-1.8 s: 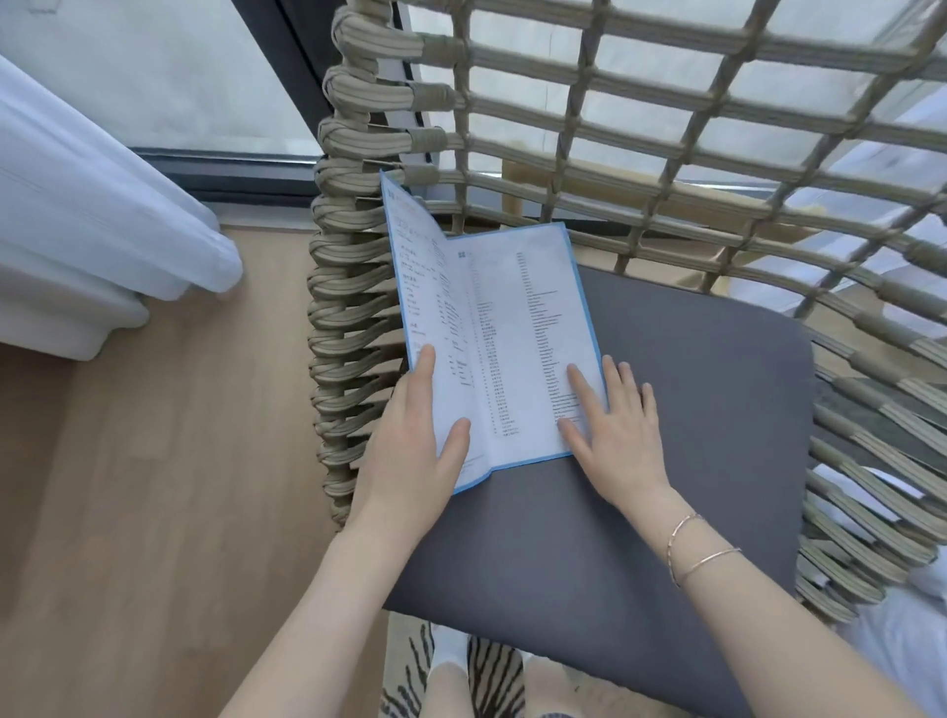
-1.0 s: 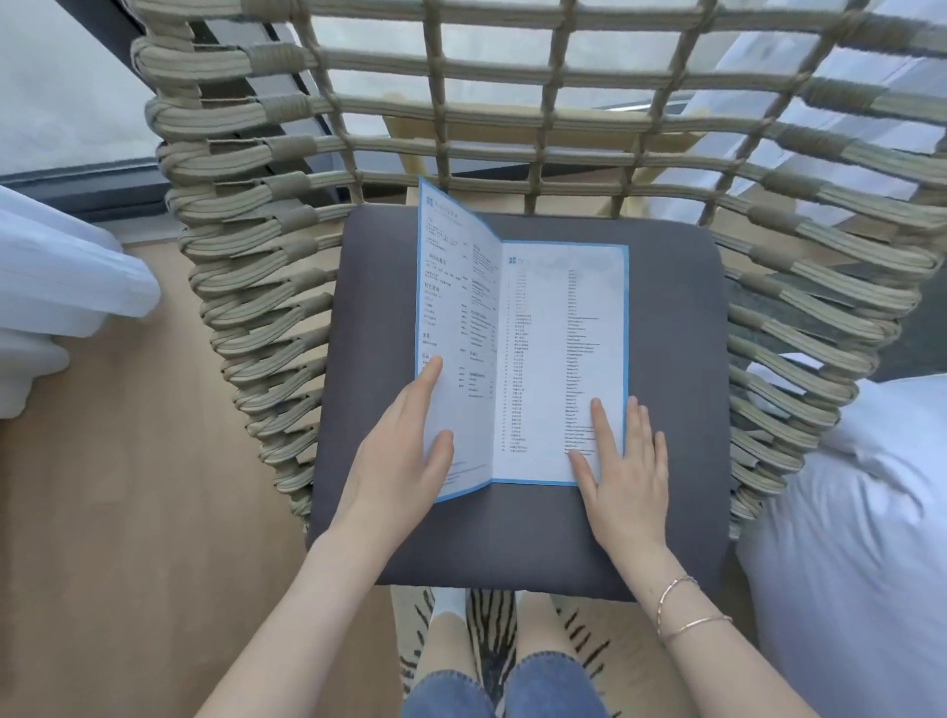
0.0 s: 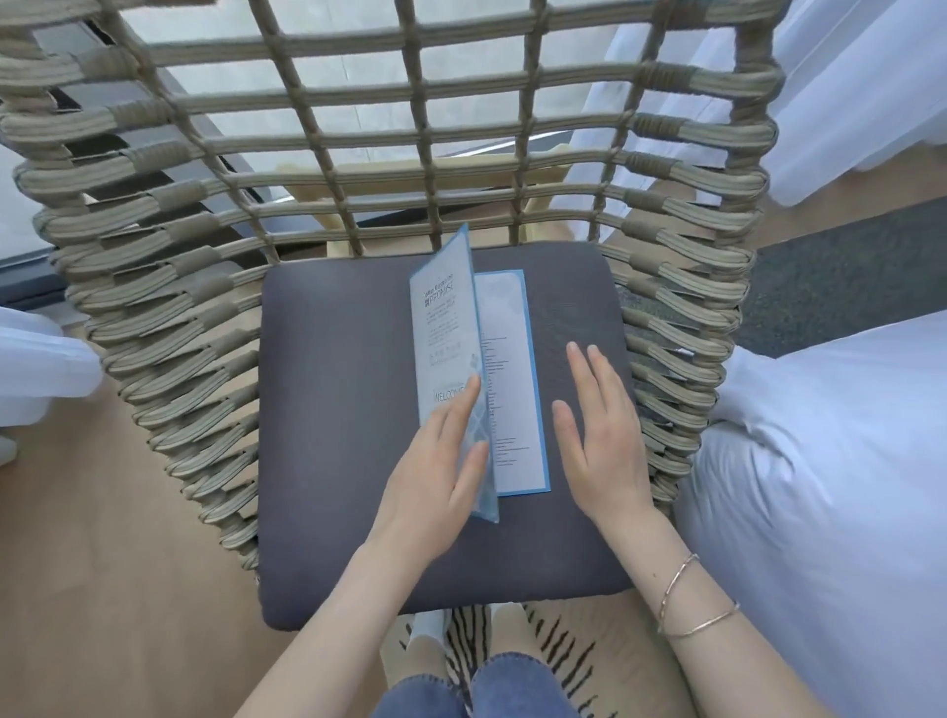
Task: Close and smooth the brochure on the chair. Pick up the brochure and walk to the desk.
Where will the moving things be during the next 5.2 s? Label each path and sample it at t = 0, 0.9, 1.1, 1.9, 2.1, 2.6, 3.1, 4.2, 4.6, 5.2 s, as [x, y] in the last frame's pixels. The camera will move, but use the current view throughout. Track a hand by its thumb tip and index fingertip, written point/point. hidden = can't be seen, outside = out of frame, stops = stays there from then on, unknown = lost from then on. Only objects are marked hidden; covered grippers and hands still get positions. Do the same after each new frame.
white brochure with blue border: [476, 380] [478, 376] [476, 374] [476, 375] [477, 376] [474, 374] [476, 381] [474, 379] [469, 409] hidden
left hand: [484, 437]/[477, 370] [473, 402]/[459, 352] [468, 352]/[454, 308] [438, 331]/[428, 293] [440, 333]/[429, 296] [465, 423]/[457, 379] [457, 452]/[445, 409] [443, 396]/[421, 349] [438, 434]/[437, 381] [255, 548]/[223, 215]
right hand: [562, 397]/[576, 348] [517, 382]/[520, 341] [495, 346]/[498, 306] [500, 321]/[512, 283] [498, 324]/[512, 286] [490, 413]/[495, 368] [500, 441]/[507, 398] [500, 388]/[523, 347] [517, 409]/[531, 362] [684, 484]/[714, 198]

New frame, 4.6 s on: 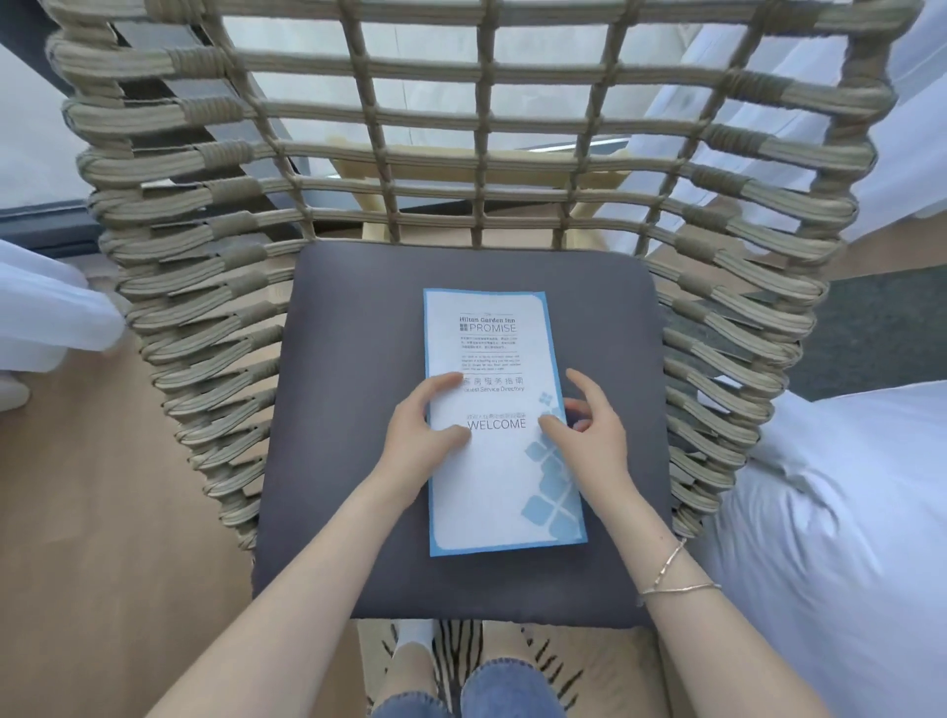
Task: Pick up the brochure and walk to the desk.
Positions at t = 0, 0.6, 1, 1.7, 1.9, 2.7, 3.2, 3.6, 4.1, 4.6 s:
right hand: [546, 419]/[565, 372] outside unknown

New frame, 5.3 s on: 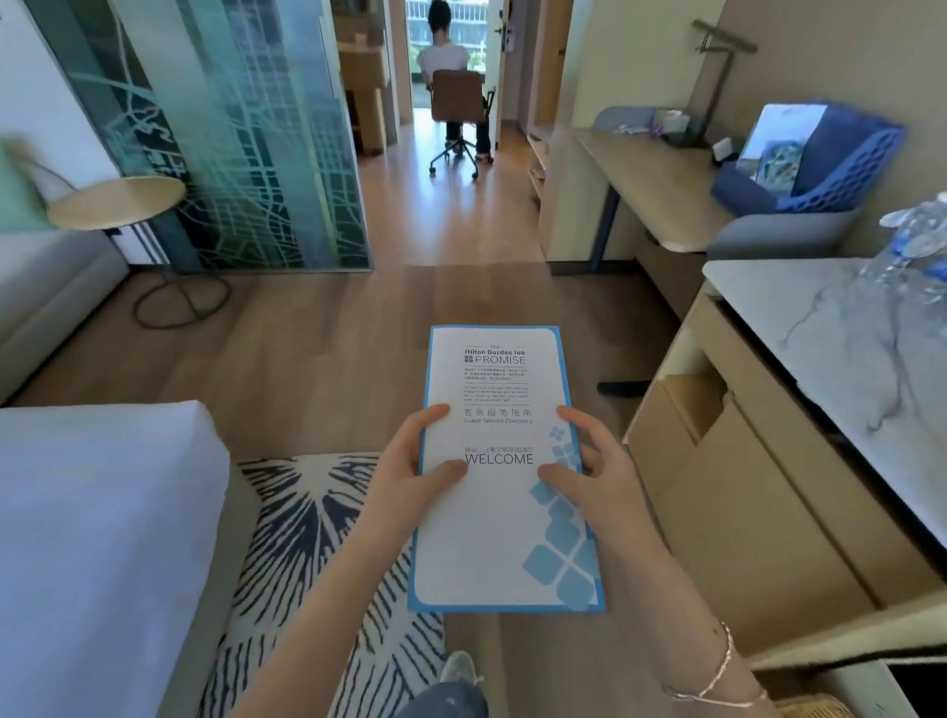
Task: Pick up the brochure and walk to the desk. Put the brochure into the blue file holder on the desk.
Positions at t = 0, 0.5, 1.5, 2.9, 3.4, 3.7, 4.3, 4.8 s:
white brochure with blue border: [500, 459] [532, 255] [585, 142] [724, 142] [761, 127] [786, 121] [791, 141] [787, 144]
left hand: [462, 463]/[448, 412] [510, 253]/[504, 229] [573, 141]/[577, 124] [711, 142]/[728, 133] [743, 126]/[761, 113] [766, 120]/[782, 104] [770, 144]/[782, 131] [765, 153]/[777, 137]
right hand: [537, 469]/[557, 416] [555, 262]/[568, 236] [596, 148]/[612, 136] [725, 147]/[748, 140] [763, 138]/[788, 128] [791, 136]/[819, 122] [793, 160]/[818, 137] [791, 164]/[811, 142]

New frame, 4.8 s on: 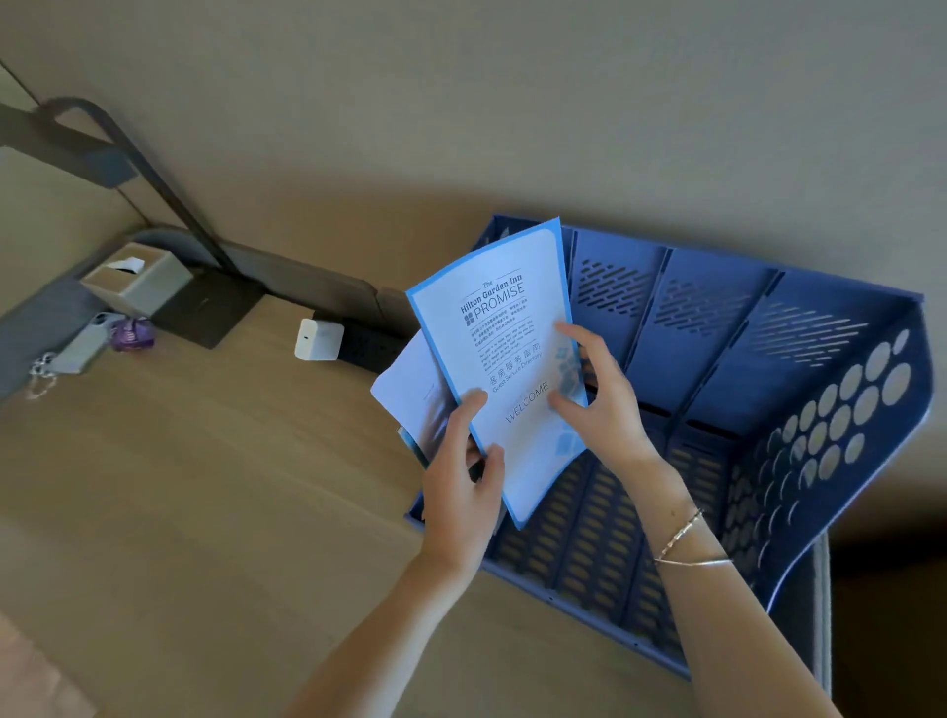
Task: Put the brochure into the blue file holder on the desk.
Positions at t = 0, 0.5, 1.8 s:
left hand: [493, 446]/[486, 398] [489, 471]/[485, 423] [504, 482]/[487, 424]
right hand: [556, 401]/[556, 331] [534, 410]/[528, 343] [552, 415]/[548, 340]

